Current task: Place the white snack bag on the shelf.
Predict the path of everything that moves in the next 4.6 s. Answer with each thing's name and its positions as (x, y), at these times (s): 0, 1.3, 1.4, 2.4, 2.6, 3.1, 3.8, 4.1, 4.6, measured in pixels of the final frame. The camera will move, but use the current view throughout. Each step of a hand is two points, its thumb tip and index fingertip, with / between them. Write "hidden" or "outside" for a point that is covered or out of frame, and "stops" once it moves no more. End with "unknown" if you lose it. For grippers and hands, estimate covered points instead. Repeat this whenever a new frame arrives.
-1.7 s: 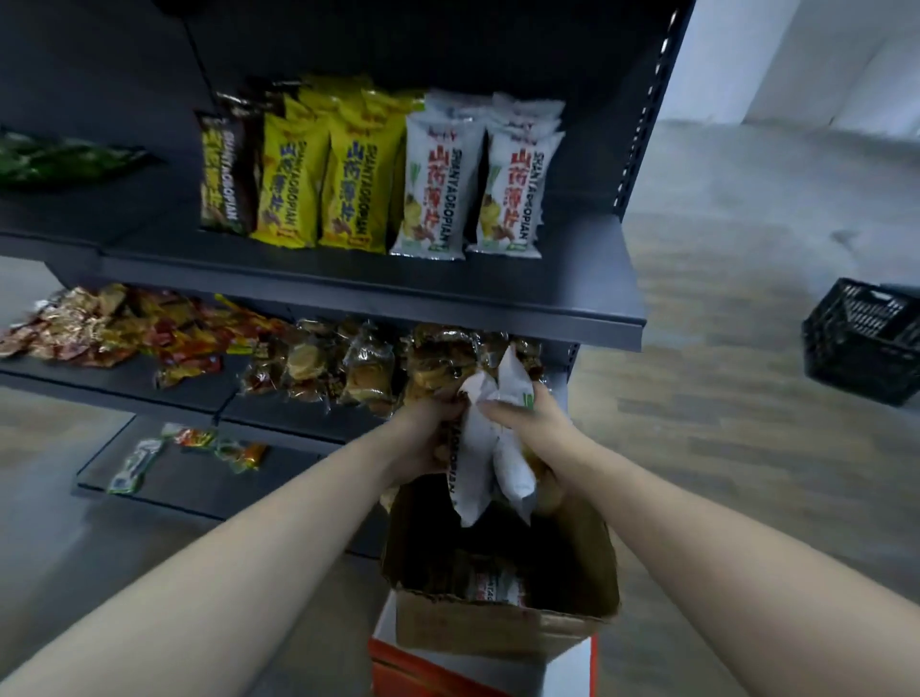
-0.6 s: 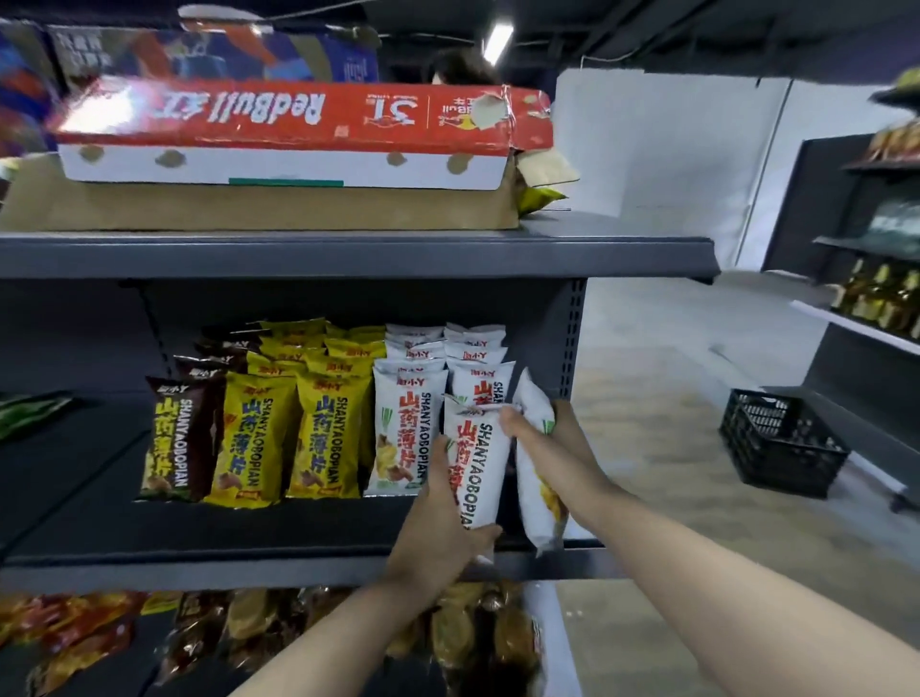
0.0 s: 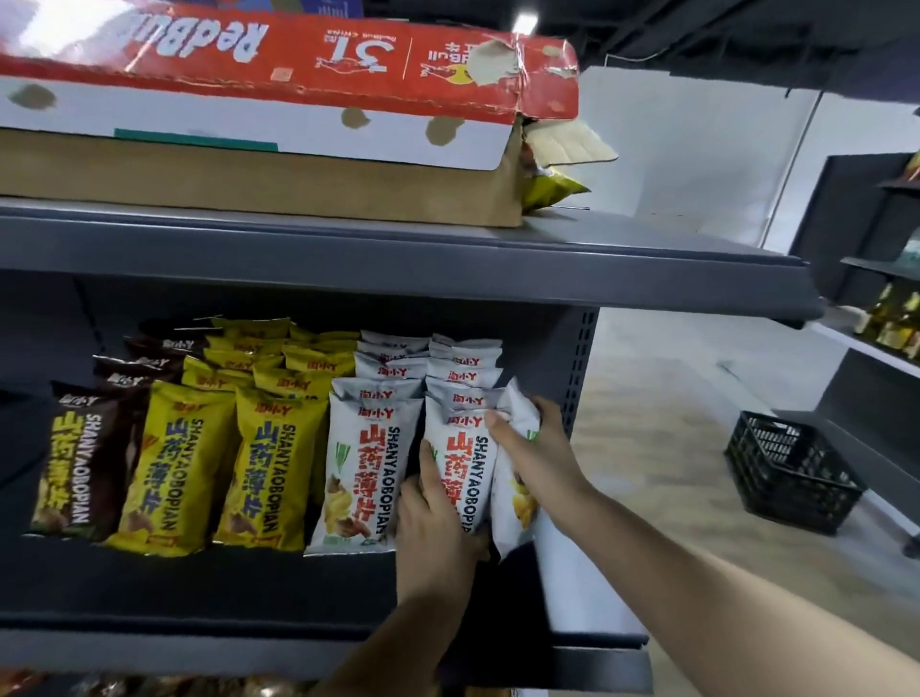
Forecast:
white snack bag: (513, 471) (536, 490) (533, 495) (514, 491) (533, 476) (551, 453) (533, 393) (528, 389) (525, 390)
left hand: (503, 551)/(424, 447) (490, 489)/(477, 428) (488, 481)/(467, 426) (393, 486)/(351, 436) (492, 540)/(483, 482) (547, 497)/(558, 428) (563, 466)/(525, 426) (547, 453)/(517, 415) (551, 478)/(533, 456)
right hand: (490, 413)/(515, 395) (512, 424)/(545, 406) (511, 429)/(543, 409) (487, 434)/(528, 410) (522, 420)/(563, 404) (544, 479)/(551, 441) (523, 403)/(530, 404) (515, 396)/(527, 389) (518, 433)/(531, 423)

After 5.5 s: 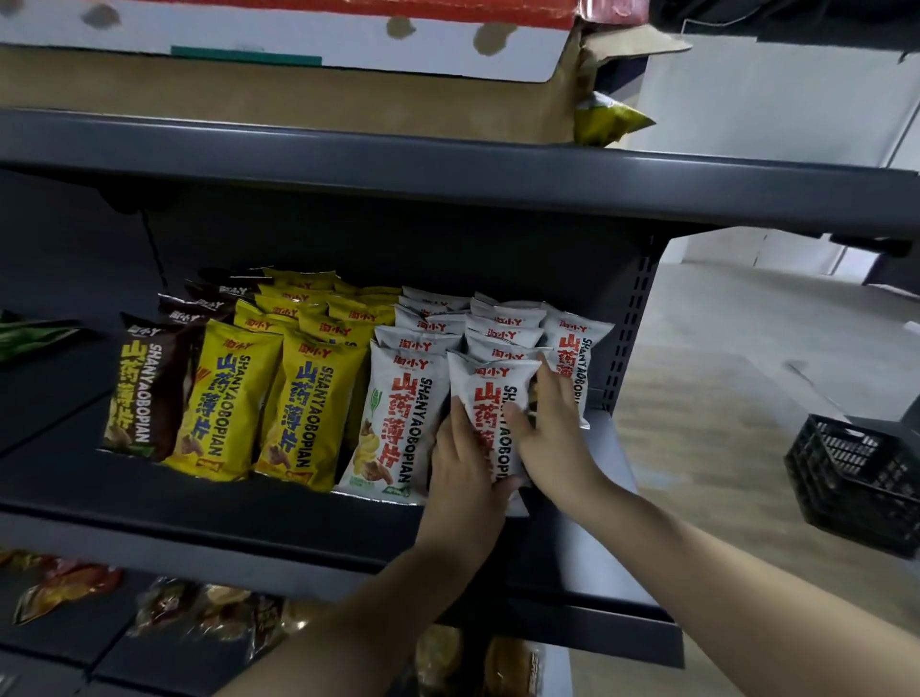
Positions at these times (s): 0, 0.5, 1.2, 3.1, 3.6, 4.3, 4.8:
left hand: (523, 469)/(456, 390) (513, 475)/(459, 394) (446, 549)/(443, 489) unknown
right hand: (506, 402)/(531, 347) (492, 422)/(495, 401) (547, 487)/(547, 500) unknown

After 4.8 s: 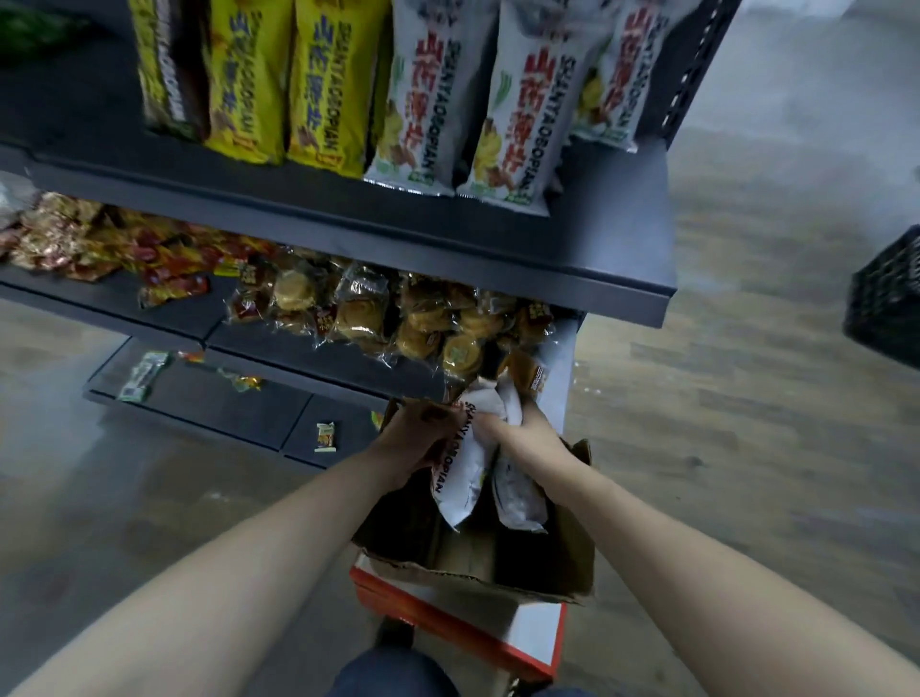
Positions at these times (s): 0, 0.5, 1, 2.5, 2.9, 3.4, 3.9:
white snack bag: (464, 453) (433, 379) (421, 187) (639, 85) (631, 90) (603, 55) (601, 42)
white snack bag: (516, 467) (488, 423) (470, 231) (782, 62) (745, 48) (676, 13) (669, 21)
left hand: (464, 413)/(464, 420) (478, 405)/(440, 314) (425, 294)/(394, 126) (670, 107)/(614, 90) (637, 122)/(611, 127) (618, 155)/(613, 154) (642, 182)/(625, 188)
right hand: (477, 418)/(478, 402) (430, 327)/(459, 291) (423, 64)/(457, 80) (761, 48)/(810, 55) (730, 38)/(765, 35) outside/(680, 11) outside/(669, 16)

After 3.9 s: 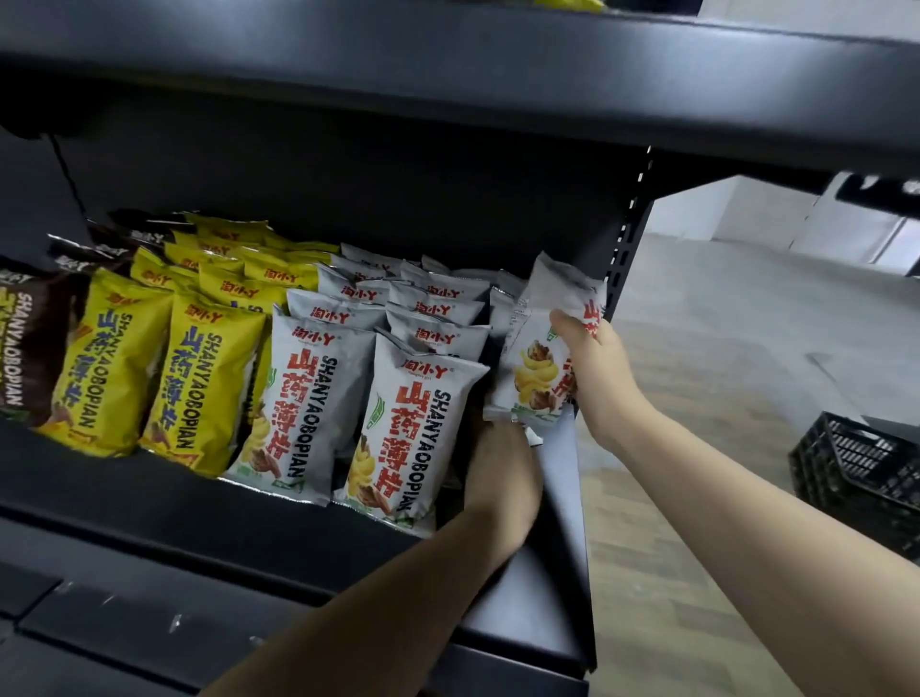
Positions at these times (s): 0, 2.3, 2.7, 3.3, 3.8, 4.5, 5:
white snack bag: (503, 316) (535, 306) stops
white snack bag: (546, 345) hidden (528, 374) (522, 388) stops

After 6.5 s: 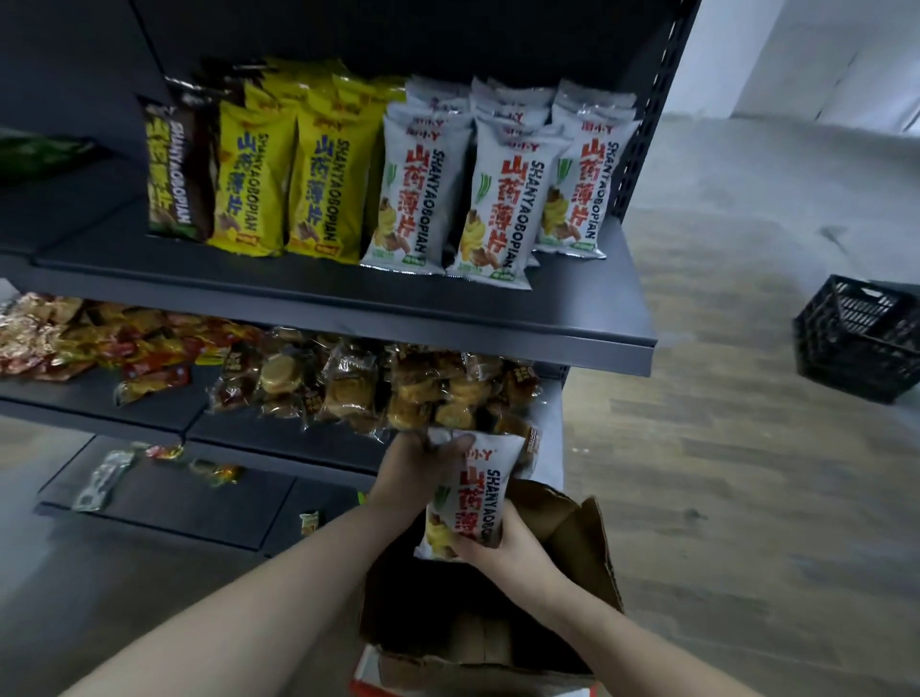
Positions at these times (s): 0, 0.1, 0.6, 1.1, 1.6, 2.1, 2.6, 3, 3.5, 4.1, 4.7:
white snack bag: (469, 493) (468, 477) (487, 326) (566, 188) (619, 202) (590, 196) stops
left hand: (469, 435)/(460, 446) (463, 412)/(455, 438) (455, 206)/(472, 238) (549, 171)/(550, 187) (568, 252)/(578, 229) (603, 252)/(551, 210) (622, 278)/(554, 226) (589, 257)/(559, 231) (538, 247)/(561, 187) (499, 256)/(459, 206) (482, 266)/(459, 204)
right hand: (441, 537)/(462, 497) (443, 524)/(461, 483) (456, 336)/(479, 305) (578, 169)/(572, 168) (646, 172)/(628, 194) (628, 151)/(587, 204) (619, 127)/(612, 144) (561, 208)/(574, 205) (587, 200)/(626, 196) (488, 218)/(527, 159) (483, 241)/(522, 170)

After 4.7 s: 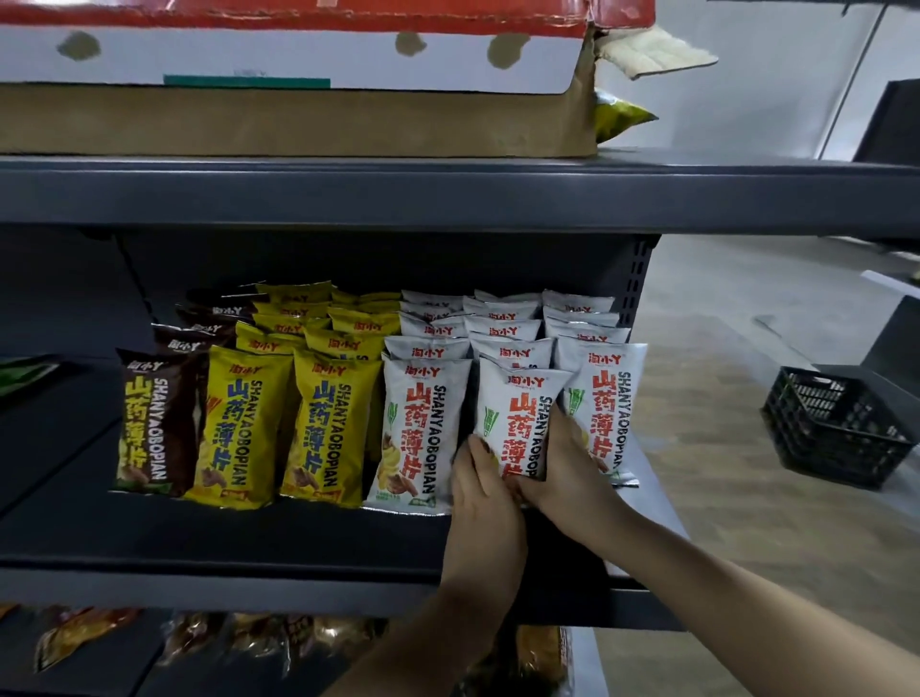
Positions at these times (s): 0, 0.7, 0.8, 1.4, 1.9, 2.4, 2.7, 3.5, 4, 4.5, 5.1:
left hand: (500, 495)/(469, 433) (450, 493)/(390, 429) (449, 495)/(391, 431) (443, 468)/(380, 432) (335, 508)/(328, 446) (371, 483)/(318, 410) (348, 468)/(313, 420) (273, 482)/(216, 424) (411, 505)/(430, 455) (502, 485)/(485, 416) (492, 508)/(482, 438)
right hand: (500, 470)/(529, 391) (478, 470)/(539, 369) (483, 467)/(531, 379) (486, 443)/(522, 402) (493, 420)/(516, 369) (416, 525)/(403, 391) (411, 532)/(414, 415) (323, 487)/(342, 376) (503, 446)/(535, 389) (494, 435)/(527, 388) (498, 453)/(542, 399)

